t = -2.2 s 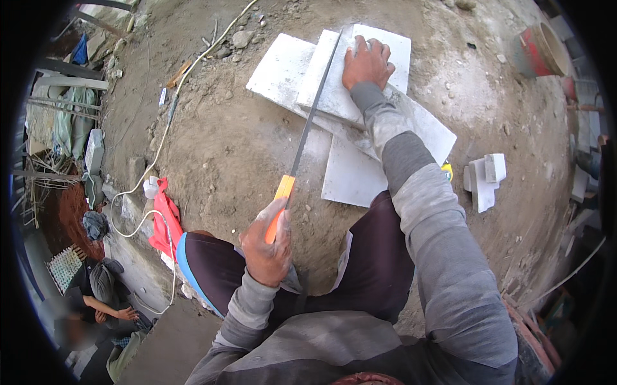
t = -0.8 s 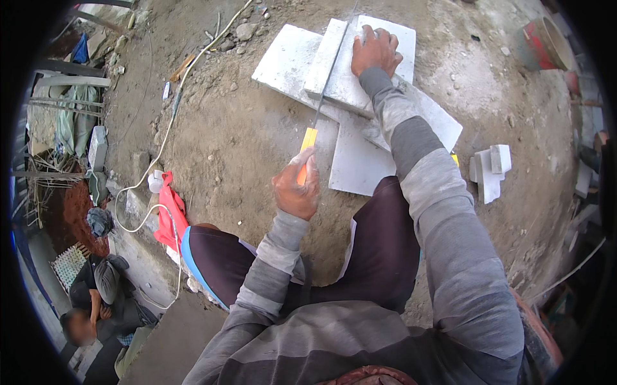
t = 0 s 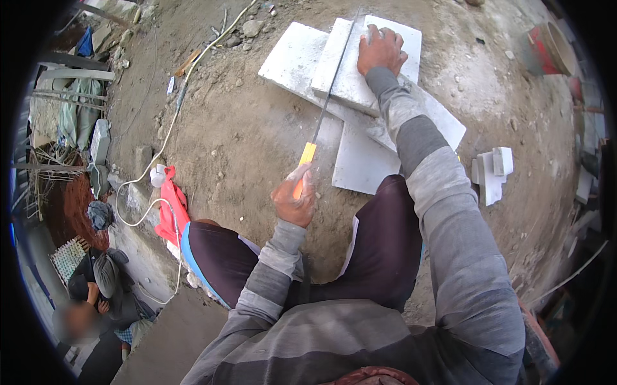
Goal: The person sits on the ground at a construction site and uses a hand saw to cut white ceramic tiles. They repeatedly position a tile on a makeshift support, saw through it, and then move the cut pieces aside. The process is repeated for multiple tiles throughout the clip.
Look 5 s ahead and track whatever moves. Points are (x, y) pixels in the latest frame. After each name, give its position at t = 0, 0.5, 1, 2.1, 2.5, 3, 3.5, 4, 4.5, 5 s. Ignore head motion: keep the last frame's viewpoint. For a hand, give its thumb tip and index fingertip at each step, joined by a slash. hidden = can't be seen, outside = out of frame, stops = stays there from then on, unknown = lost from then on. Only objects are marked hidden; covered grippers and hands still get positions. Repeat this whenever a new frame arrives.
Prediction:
hand saw with orange-yellow handle: (315, 135) (305, 177) (319, 130) (320, 124) (323, 120) (313, 164) (322, 125) (323, 130) (311, 166) (320, 136)
left hand: (306, 175)/(305, 165) (296, 220)/(295, 210) (318, 176)/(316, 166) (317, 164)/(315, 153) (318, 161)/(319, 152) (309, 200)/(308, 191) (318, 168)/(317, 158) (317, 176)/(316, 164) (303, 214)/(303, 204) (315, 180)/(315, 171)

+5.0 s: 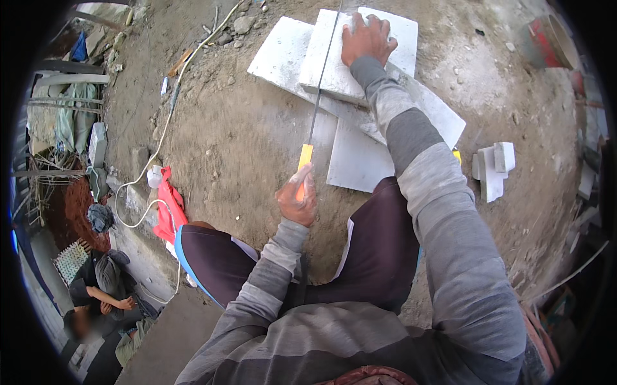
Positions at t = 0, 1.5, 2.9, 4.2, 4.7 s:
hand saw with orange-yellow handle: (310, 133) (312, 122) (305, 151) (312, 129) (308, 131)
left hand: (307, 179)/(306, 170) (308, 165)/(307, 156) (302, 194)/(302, 185) (307, 174)/(308, 165) (303, 173)/(304, 164)

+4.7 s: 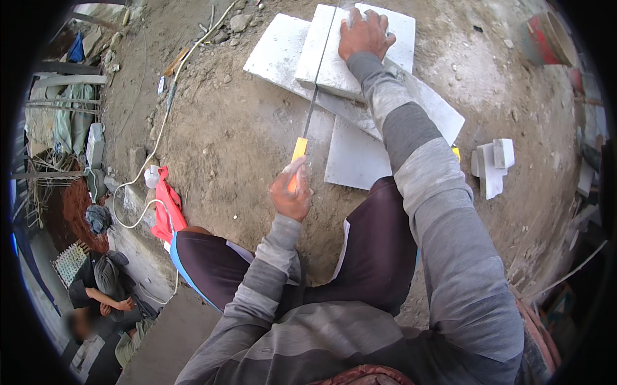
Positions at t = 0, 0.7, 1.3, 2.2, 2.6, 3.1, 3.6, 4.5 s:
hand saw with orange-yellow handle: (306, 129) (304, 137) (304, 159) (308, 123) (314, 122) (315, 157) (318, 137) (316, 158)
thick white block: (353, 54) (354, 55) (361, 55) (360, 50) (361, 51) (360, 53) (366, 59) (359, 56)
thin white slab: hidden hidden hidden hidden hidden hidden (323, 51) (313, 21)
left hand: (300, 172)/(301, 162) (299, 179)/(301, 169) (302, 188)/(302, 180) (310, 168)/(310, 157) (316, 163)/(316, 153) (317, 191)/(316, 180) (324, 181)/(322, 170) (322, 176)/(321, 166)
right hand: (347, 22)/(358, 9) (348, 22)/(360, 9) (353, 22)/(364, 9) (350, 22)/(361, 10) (348, 24)/(358, 12) (348, 25)/(358, 12) (351, 23)/(362, 9) (298, 44)/(317, 10)

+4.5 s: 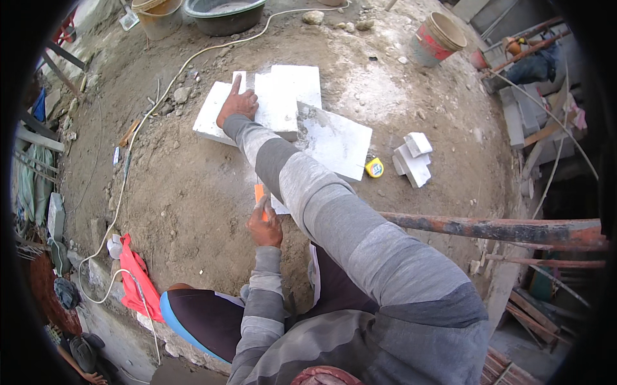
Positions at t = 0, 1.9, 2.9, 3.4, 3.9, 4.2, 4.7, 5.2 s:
hand saw with orange-yellow handle: (259, 191) (255, 167) (257, 162) (255, 164) (255, 165) (255, 165) (250, 168) (223, 161)
thin white slab: (239, 85) (329, 128) (297, 91) (257, 95) (258, 95) (301, 88) (342, 128) (339, 121)
left hand: (268, 204)/(265, 197) (265, 204)/(263, 196) (271, 202)/(267, 194) (269, 201)/(266, 194) (269, 202)/(267, 194) (264, 203)/(261, 196) (253, 205)/(251, 197) (241, 205)/(238, 198)
right hand: (231, 104)/(243, 75) (333, 147)/(347, 123) (311, 94)/(321, 83) (269, 102)/(291, 73) (268, 99)/(293, 76) (315, 88)/(323, 85) (346, 138)/(361, 130) (293, 125)/(261, 106)

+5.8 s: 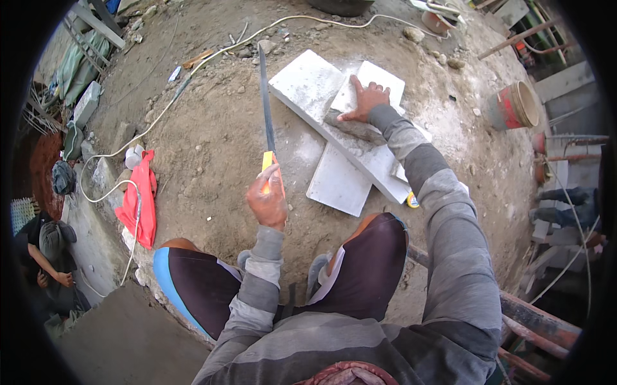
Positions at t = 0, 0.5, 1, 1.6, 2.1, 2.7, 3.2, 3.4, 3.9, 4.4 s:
hand saw with orange-yellow handle: (269, 133) (279, 128) (308, 140) (307, 143) (308, 139) (308, 139) (306, 132) stops
thin white slab: (422, 135) (422, 135) (422, 135) (416, 144) (399, 110) (391, 107) (395, 107) (391, 107) (381, 104) (378, 105)
left hand: (274, 174)/(275, 166) (286, 174)/(286, 165) (303, 182)/(299, 168) (300, 181)/(298, 169) (301, 179)/(299, 166) (301, 177)/(299, 165) (291, 177)/(289, 166) (288, 177)/(285, 167) stops
right hand: (343, 125)/(351, 77) (336, 128)/(361, 88) (338, 103)/(379, 87) (396, 149)/(425, 145) (397, 111)/(387, 109) (383, 100)/(377, 112) (345, 136)/(377, 121) (342, 134)/(377, 121) (337, 135)/(373, 121) (340, 134)/(368, 129)

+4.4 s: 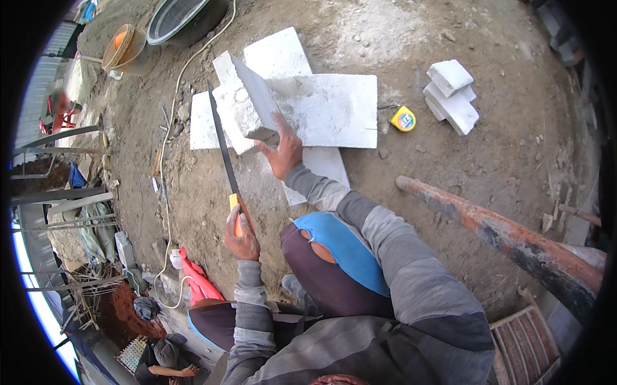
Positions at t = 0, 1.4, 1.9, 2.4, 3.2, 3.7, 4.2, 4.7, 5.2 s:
thin white slab: (246, 96) (246, 96) (251, 91) (264, 82) (266, 85) (249, 94) (252, 93) (261, 91) (279, 74)
left hand: (242, 215)/(237, 206) (240, 216)/(235, 207) (246, 212)/(241, 202) (255, 207)/(249, 197) (253, 213)/(248, 201) (246, 216)/(243, 205) (246, 216)/(242, 206) (249, 215)/(245, 205) (257, 208)/(252, 198)
right hand: (255, 143)/(277, 112) (251, 146)/(272, 101) (272, 80)/(277, 64) (241, 72)/(254, 28) (288, 137)/(298, 105) (260, 143)/(279, 112) (276, 100)/(287, 87) (237, 61)/(254, 68) (259, 40)/(266, 37)

